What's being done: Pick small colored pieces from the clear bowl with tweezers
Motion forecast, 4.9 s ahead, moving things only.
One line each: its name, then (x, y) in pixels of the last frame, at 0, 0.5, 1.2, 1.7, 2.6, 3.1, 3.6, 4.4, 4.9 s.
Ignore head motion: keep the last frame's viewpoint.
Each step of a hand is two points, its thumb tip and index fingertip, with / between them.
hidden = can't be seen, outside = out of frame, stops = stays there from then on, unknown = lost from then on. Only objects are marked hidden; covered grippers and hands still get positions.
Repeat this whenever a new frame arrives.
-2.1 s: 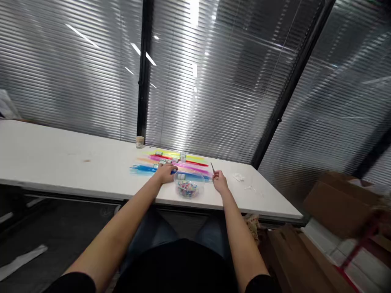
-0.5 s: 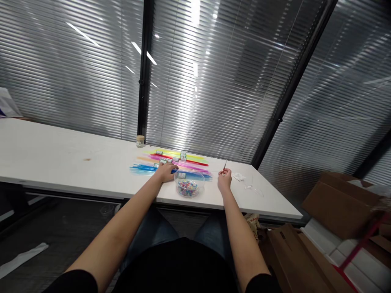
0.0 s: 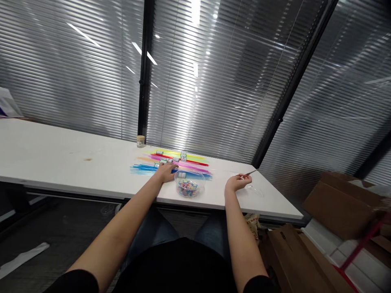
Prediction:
small metal scissors: (246, 175) (252, 179) (217, 173) (214, 173) (207, 176) (197, 184) stops
clear bowl of colored pieces: (190, 187) (190, 187) (188, 186) (187, 175) stops
thin white paper strip: hidden (239, 162) (169, 154) (167, 153) (155, 169) (150, 172) (148, 171) (145, 171) (145, 171)
left hand: (179, 173)/(179, 168) (178, 171)/(180, 165) (183, 183)/(177, 167) (184, 183)/(180, 167) (167, 168)/(165, 168) (169, 170)/(167, 170) stops
right hand: (240, 177)/(249, 173) (243, 178)/(254, 176) (210, 174)/(215, 173) (206, 175)/(212, 174) (201, 177)/(204, 177) (194, 181)/(193, 187) stops

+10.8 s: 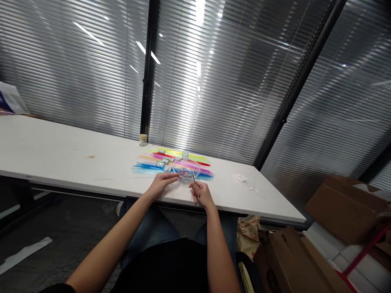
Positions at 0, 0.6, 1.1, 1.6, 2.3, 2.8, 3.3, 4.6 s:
left hand: (178, 179)/(179, 175) (173, 171)/(170, 180) (173, 171)/(170, 179) (175, 174)/(171, 182) stops

